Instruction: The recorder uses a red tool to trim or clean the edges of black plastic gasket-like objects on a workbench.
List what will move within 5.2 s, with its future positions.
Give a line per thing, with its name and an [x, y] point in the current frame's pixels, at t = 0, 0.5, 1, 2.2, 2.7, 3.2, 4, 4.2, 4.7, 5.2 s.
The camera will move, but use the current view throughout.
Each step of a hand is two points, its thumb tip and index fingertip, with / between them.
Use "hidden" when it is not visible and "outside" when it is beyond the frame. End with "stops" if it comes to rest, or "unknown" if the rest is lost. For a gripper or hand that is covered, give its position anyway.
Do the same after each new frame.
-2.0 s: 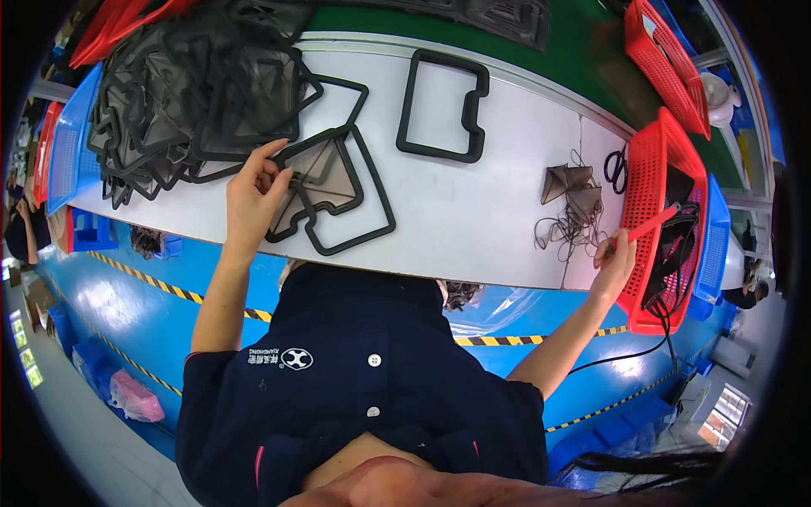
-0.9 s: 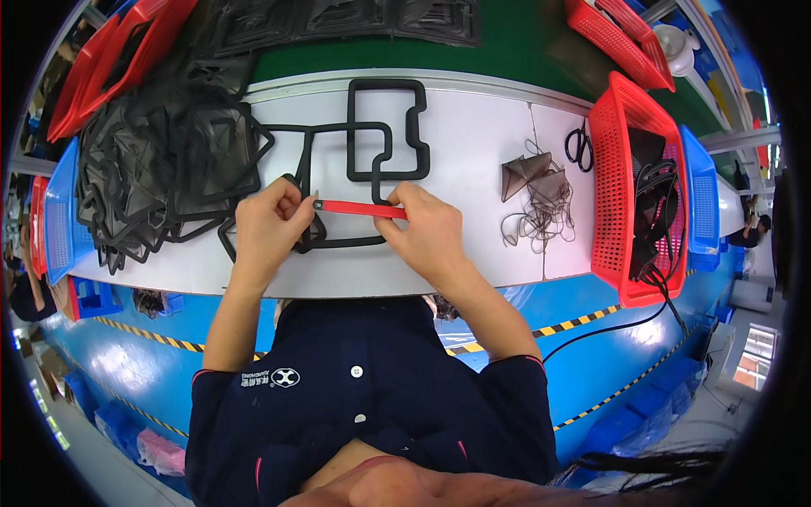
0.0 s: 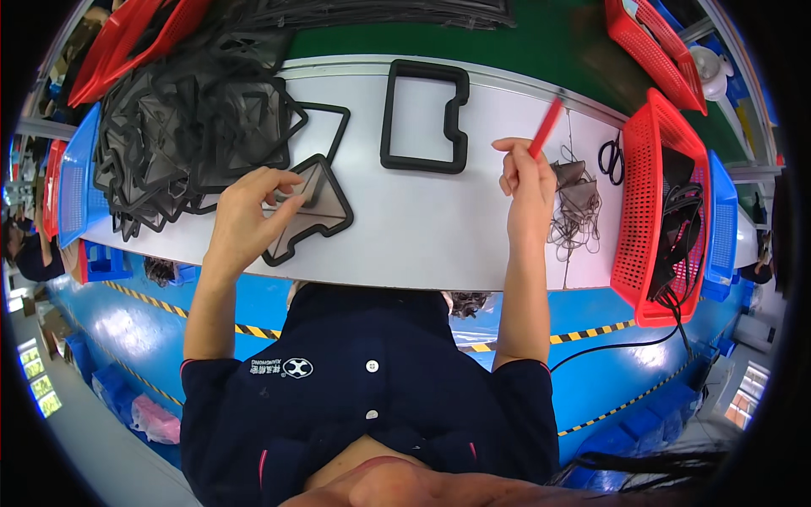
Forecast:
red craft knife: [545, 129] [496, 221] [415, 212] [621, 257] [582, 260] [425, 222] [405, 218] [400, 219] [643, 213] [602, 219]
black notched gasket: [302, 209] [335, 234] [368, 240] [314, 242] [388, 258] [370, 263] [367, 258] [367, 258] [310, 212] [349, 184]
left hand: [297, 191]/[293, 178] [322, 236]/[325, 189] [344, 226]/[339, 195] [289, 209]/[283, 199] [321, 290]/[329, 288] [327, 234]/[346, 226] [329, 230]/[345, 231] [328, 229]/[343, 232] [248, 200]/[262, 202] [317, 177]/[316, 185]
right hand: [518, 147]/[496, 148] [456, 221]/[442, 205] [362, 217]/[351, 208] [591, 229]/[592, 224] [542, 225]/[543, 212] [380, 232]/[374, 224] [362, 230]/[353, 230] [363, 233]/[353, 235] [624, 223]/[609, 230] [565, 215]/[561, 204]

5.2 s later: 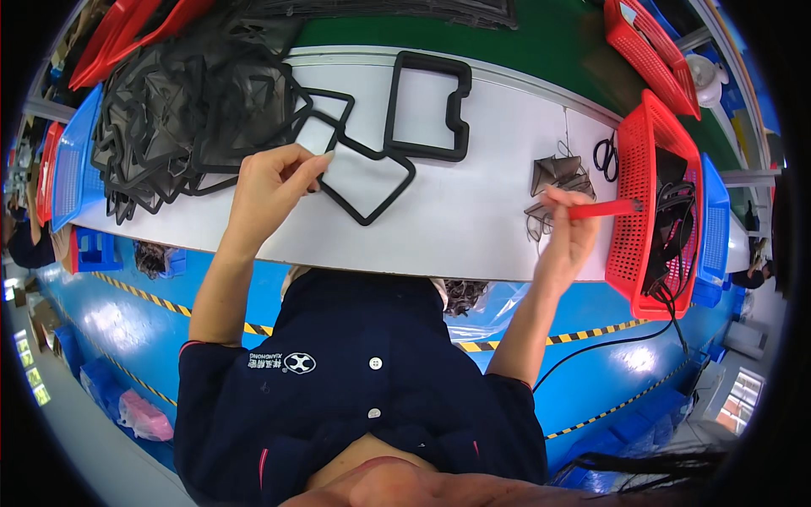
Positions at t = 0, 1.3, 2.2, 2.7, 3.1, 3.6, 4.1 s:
red craft knife: [598, 209] [457, 92] [501, 198] [503, 133] [462, 135] [386, 155] [396, 203]
black notched gasket: [352, 167] [430, 104] stops
black notched gasket: hidden hidden hidden hidden [245, 106] [294, 165] [336, 194]
left hand: [321, 158]/[319, 168] [397, 102]/[372, 121] [322, 295]/[316, 278] [294, 130]/[290, 111] [254, 99]/[225, 106] [259, 163]/[258, 172] [295, 192]/[303, 200]
right hand: [562, 205]/[558, 195] [460, 110]/[478, 116] [484, 218]/[469, 223] [496, 151]/[462, 154] [442, 154]/[417, 158] [376, 175]/[351, 160] [381, 234]/[382, 203]

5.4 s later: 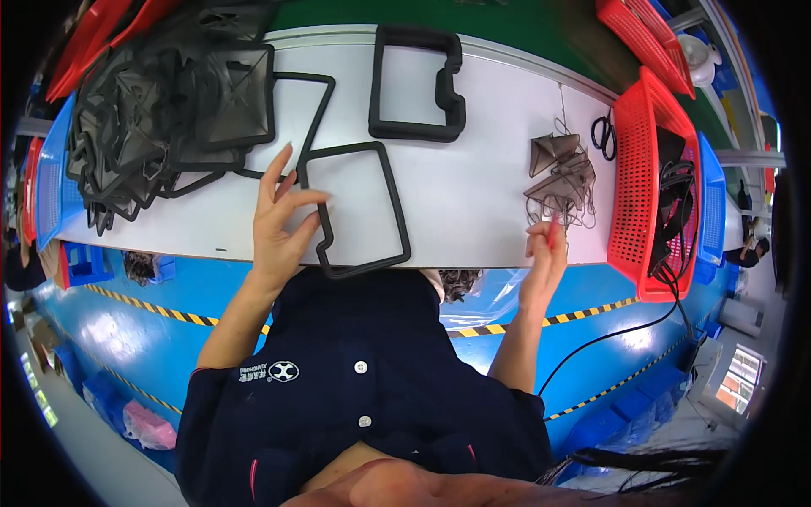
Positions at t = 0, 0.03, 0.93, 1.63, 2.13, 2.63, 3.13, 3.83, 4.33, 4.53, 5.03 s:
red craft knife: [553, 233] [562, 230] [414, 187] [412, 184] [419, 166] [608, 180] [532, 153] [456, 77] [466, 87] [543, 106] [469, 152]
black notched gasket: [355, 210] [355, 208] [372, 216] [374, 218] [368, 220] [279, 197] [333, 151] [403, 70] [417, 80] stops
black notched gasket: [286, 127] [286, 127] [286, 127] [286, 127] [286, 127] [286, 127] [286, 127] [286, 127] [286, 127] [283, 130] [281, 179]
black notched gasket: [237, 95] [237, 95] [237, 95] [237, 95] [237, 95] [237, 95] [237, 95] [237, 95] [237, 95] [237, 95] [296, 127]
left hand: [313, 216]/[324, 196] [312, 213]/[312, 183] [324, 188]/[333, 177] [332, 191]/[342, 179] [311, 179]/[309, 159] [224, 168]/[221, 141] [293, 161]/[273, 180] [363, 63]/[342, 82] [362, 52]/[340, 76] [316, 121]/[295, 120] [266, 223]/[266, 205]
right hand: [525, 233]/[523, 225] [529, 229]/[525, 221] [378, 191]/[362, 187] [384, 189]/[366, 191] [421, 197]/[408, 224] [597, 192]/[593, 192] [519, 178]/[520, 161] [461, 110]/[477, 115] [471, 112]/[482, 119] [507, 119]/[492, 124] [446, 176]/[429, 173]

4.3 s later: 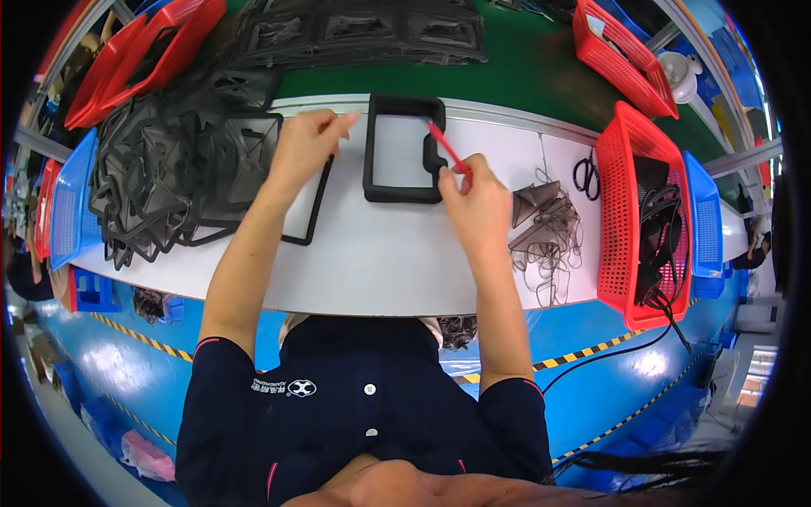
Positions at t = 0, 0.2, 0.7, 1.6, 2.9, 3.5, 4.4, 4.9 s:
red craft knife: [449, 150] [516, 162] [452, 210] [310, 264] [570, 203] [521, 241] [461, 314] [470, 370]
black notched gasket: [291, 195] [286, 195] [282, 243] [326, 297] [349, 295] [347, 311] [345, 327] [350, 293]
black notched gasket: [247, 158] [247, 158] [298, 195] [274, 182] stops
black notched gasket: hidden hidden [261, 188] [279, 212] stops
left hand: [355, 123]/[338, 145] [317, 186]/[300, 184] [275, 276]/[274, 261] [348, 358]/[358, 316] [291, 265]/[312, 261] [379, 355]/[388, 341] [331, 316]/[328, 298] [325, 271]/[330, 240]
right hand: [454, 173]/[464, 178] [484, 178]/[471, 184] [432, 234]/[418, 231] [331, 284]/[327, 253] [558, 228]/[581, 200] [522, 235]/[484, 235] [435, 323]/[421, 338] [453, 354]/[444, 344]

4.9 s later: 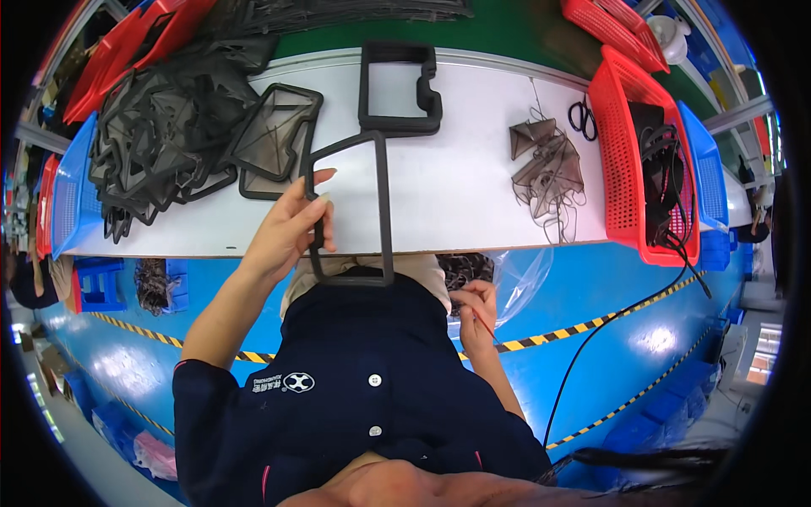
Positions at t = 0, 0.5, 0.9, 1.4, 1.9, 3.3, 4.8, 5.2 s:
red craft knife: [482, 319] [403, 174] [389, 172] [383, 173] [586, 128] [408, 53] [461, 149] [396, 166]
black notched gasket: [350, 209] [355, 219] [349, 212] [350, 215] [299, 187] [369, 99] [402, 86] [402, 86]
black notched gasket: [275, 132] [275, 132] [275, 132] [275, 132] [275, 132] [275, 132] [318, 183] [352, 210]
left hand: [325, 203]/[331, 178] [318, 188]/[331, 179] [305, 183]/[322, 187] [308, 187]/[323, 189] [230, 185]/[244, 181] [340, 130]/[335, 167] [285, 173]/[286, 147] [328, 210]/[326, 184]
right hand: [463, 301]/[453, 293] [369, 176]/[357, 169] [355, 178]/[343, 176] [354, 178]/[340, 183] [573, 150]/[557, 166] [395, 88]/[380, 100] [417, 153]/[402, 135] [354, 175]/[340, 173]

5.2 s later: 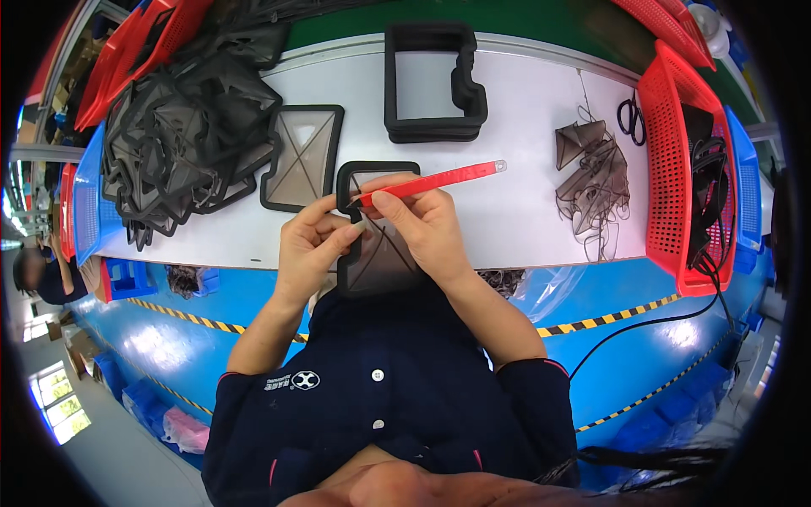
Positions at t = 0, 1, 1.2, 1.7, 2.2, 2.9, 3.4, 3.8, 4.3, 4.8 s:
red craft knife: [428, 183] [397, 222] [421, 224] [690, 261] [495, 249] [477, 250] [618, 191] [607, 218] [439, 210] [406, 198]
black notched gasket: [380, 229] [382, 230] [369, 222] [316, 194] [370, 225] [384, 258] [404, 262] [395, 237] [390, 237] [374, 233]
left hand: [355, 228]/[351, 196] [354, 214]/[348, 209] [328, 204]/[323, 211] [287, 202]/[287, 205] [340, 235]/[342, 215] [358, 243]/[364, 227] [342, 286]/[359, 280] [329, 246]/[341, 206] [336, 215]/[355, 216] [322, 221]/[340, 219]
right hand: [381, 195]/[366, 190] [370, 212]/[367, 201] [402, 202]/[399, 192] [669, 209]/[667, 200] [429, 237]/[423, 221] [420, 218]/[414, 201] [589, 174]/[581, 170] [569, 181]/[568, 165] [390, 215]/[375, 207] [370, 210]/[351, 210]

